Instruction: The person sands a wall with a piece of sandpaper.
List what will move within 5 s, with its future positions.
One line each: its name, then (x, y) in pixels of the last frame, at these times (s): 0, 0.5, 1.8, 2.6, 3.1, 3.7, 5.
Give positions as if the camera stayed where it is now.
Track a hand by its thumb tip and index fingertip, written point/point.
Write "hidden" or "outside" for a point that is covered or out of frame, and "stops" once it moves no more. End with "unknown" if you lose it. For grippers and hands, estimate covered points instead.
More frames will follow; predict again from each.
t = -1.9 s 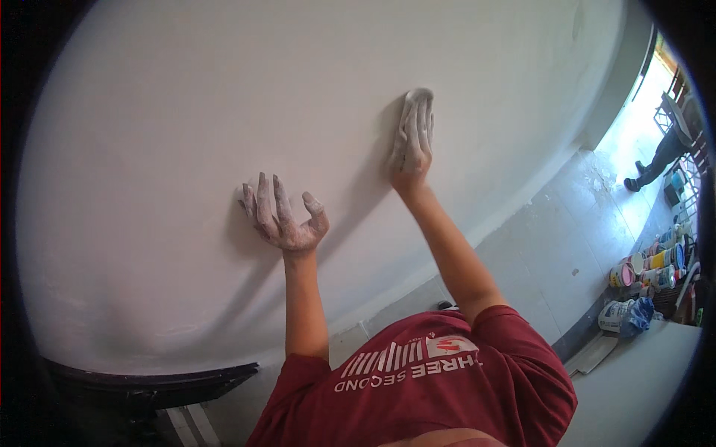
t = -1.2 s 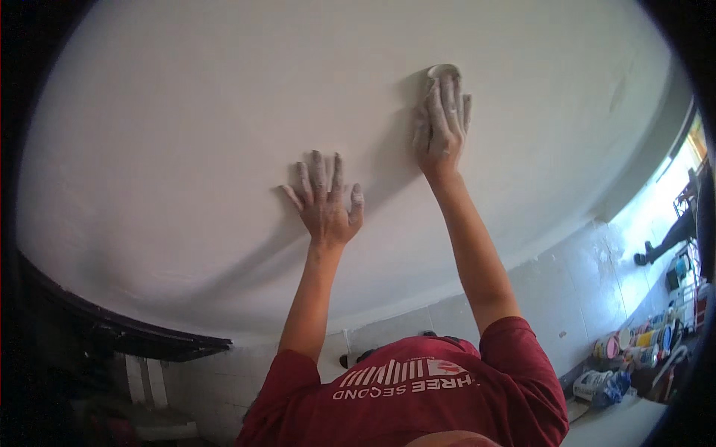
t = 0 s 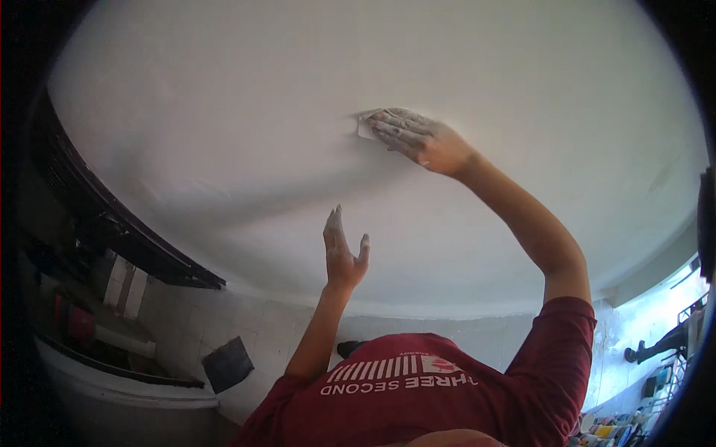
dusty piece of sandpaper: (373, 124) (374, 111) (366, 351) (366, 346) (371, 336) (417, 309) (606, 299)
left hand: (363, 238)/(338, 210) (374, 263)/(360, 242) (355, 345)/(359, 338) (355, 341)/(358, 328) (360, 328)/(360, 313) (404, 291)/(408, 306) (443, 265)/(445, 261)
right hand: (405, 136)/(376, 122) (412, 126)/(387, 109) (367, 361)/(370, 349) (381, 356)/(377, 350) (392, 352)/(389, 345) (432, 312)/(423, 315) (590, 281)/(590, 276)

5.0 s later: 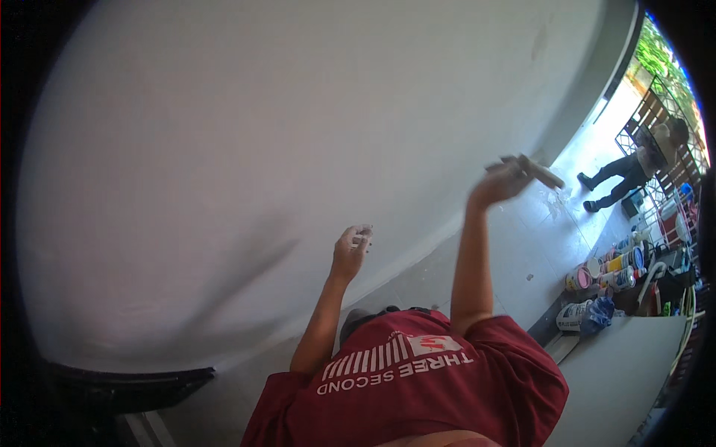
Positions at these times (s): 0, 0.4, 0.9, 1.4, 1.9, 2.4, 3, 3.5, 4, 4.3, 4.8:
dusty piece of sandpaper: (539, 172) (462, 111) (384, 265) (325, 324) (330, 333) (343, 330) (337, 330) (340, 326) (317, 318) (321, 237) (284, 160)
left hand: (368, 233)/(368, 228) (345, 252)/(346, 257) (343, 276)/(344, 274) (329, 317)/(337, 307) (328, 320)/(339, 315) (339, 322)/(354, 318) (326, 311)/(349, 313) (326, 312)/(345, 305) (308, 309)/(327, 304) (201, 280)/(184, 260) (178, 268)/(140, 269)
right hand: (514, 165)/(510, 161) (451, 133)/(464, 119) (372, 268)/(372, 272) (322, 341)/(325, 339) (324, 336)/(329, 328) (335, 329)/(345, 310) (324, 335)/(332, 315) (326, 342)/(333, 318) (316, 329)/(307, 312) (312, 251)/(311, 224) (267, 169)/(282, 139)

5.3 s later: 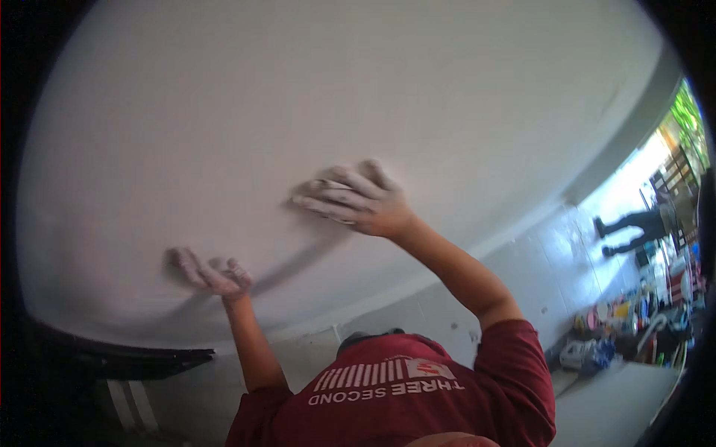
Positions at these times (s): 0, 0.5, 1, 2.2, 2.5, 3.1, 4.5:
dusty piece of sandpaper: (330, 190) (363, 139) (326, 201) (367, 146) (393, 139) (382, 142) (377, 180)
left hand: (230, 262)/(186, 248) (222, 251)/(183, 239) (222, 252)/(193, 236) (139, 116)/(111, 56) (138, 118)/(110, 58) (136, 111)/(110, 53) unknown
right hand: (331, 188)/(300, 185) (351, 187)/(320, 165) (333, 191)/(304, 183) (358, 174)/(333, 163) (373, 167)/(367, 142) (345, 192)/(361, 155) (362, 196)/(377, 164)

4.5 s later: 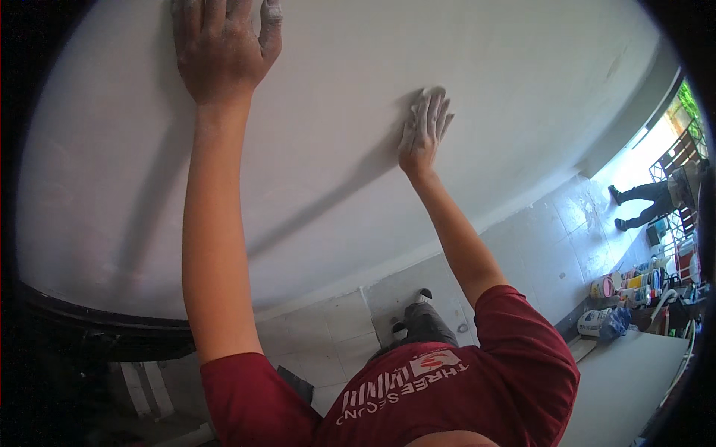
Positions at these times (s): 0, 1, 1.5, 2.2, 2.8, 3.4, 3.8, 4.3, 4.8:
dusty piece of sandpaper: (426, 106) (412, 123) (416, 126) (421, 115) (426, 139) (430, 102) (403, 143) (421, 136) (419, 82)
right hand: (412, 121)/(426, 93) (396, 130)/(425, 107) (399, 138)/(419, 114) (402, 131)/(419, 107) (412, 144)/(421, 123) (421, 119)/(432, 95) (402, 156)/(400, 133) (413, 147)/(419, 123) (416, 102)/(412, 75)

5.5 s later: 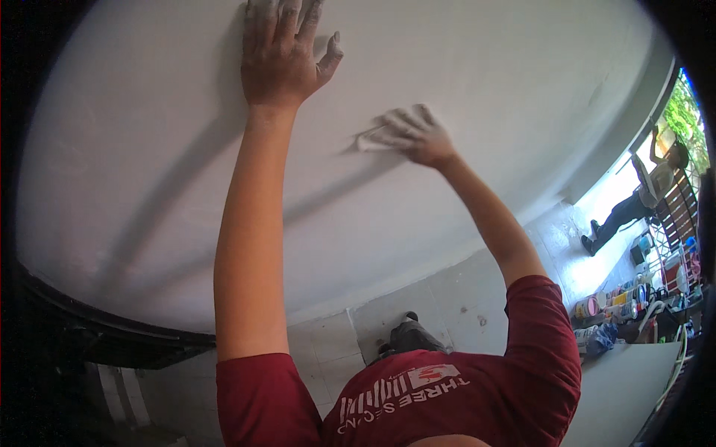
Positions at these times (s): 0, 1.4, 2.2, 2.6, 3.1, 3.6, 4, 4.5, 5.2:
dusty piece of sandpaper: (375, 139) (422, 108) (420, 212) (456, 222) (457, 256) (413, 281) (385, 267) (409, 175) (395, 176)
left hand: (324, 35)/outside (309, 40)/outside (298, 35)/outside (293, 33)/outside (434, 247)/(431, 244) (405, 281)/(400, 272) (375, 272)/(360, 255) (233, 117)/(174, 106) (253, 137)/(201, 95)
right hand: (397, 129)/(379, 114) (420, 125)/(419, 107) (425, 222)/(413, 208) (470, 223)/(452, 220) (471, 255)/(451, 249) (418, 287)/(408, 279) (397, 262)/(386, 253) (400, 174)/(424, 161) (382, 177)/(407, 161)

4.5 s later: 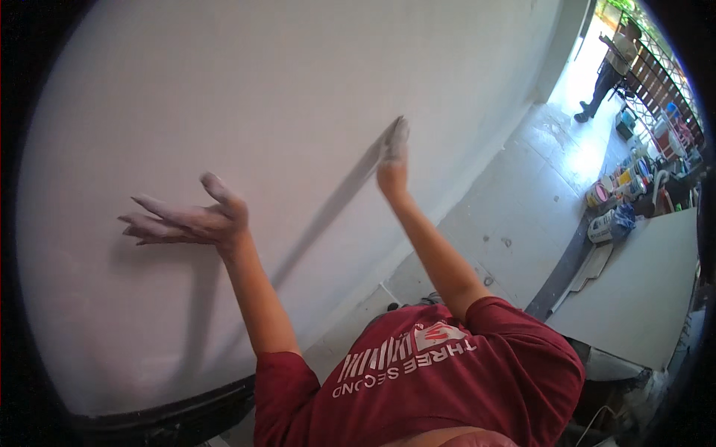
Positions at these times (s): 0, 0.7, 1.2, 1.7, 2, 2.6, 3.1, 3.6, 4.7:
dusty piece of sandpaper: (393, 140) (380, 147) (369, 148) (378, 141) (369, 149) (367, 159) (375, 155) (391, 154) (383, 152)
left hand: (201, 171)/(135, 196) (234, 183)/(157, 170) (234, 183)/(163, 161) (230, 179)/(172, 155) (226, 187)/(163, 170) (205, 198)/(138, 188) (199, 200)/(137, 190) (194, 206)/(136, 196) (189, 207)/(135, 203)
right hand: (384, 143)/(402, 121) (369, 154)/(386, 128) (367, 160)/(375, 134) (367, 156)/(372, 132) (358, 161)/(358, 137) (363, 173)/(367, 148) (363, 169)/(364, 148) (378, 161)/(391, 138) (368, 168)/(377, 143)

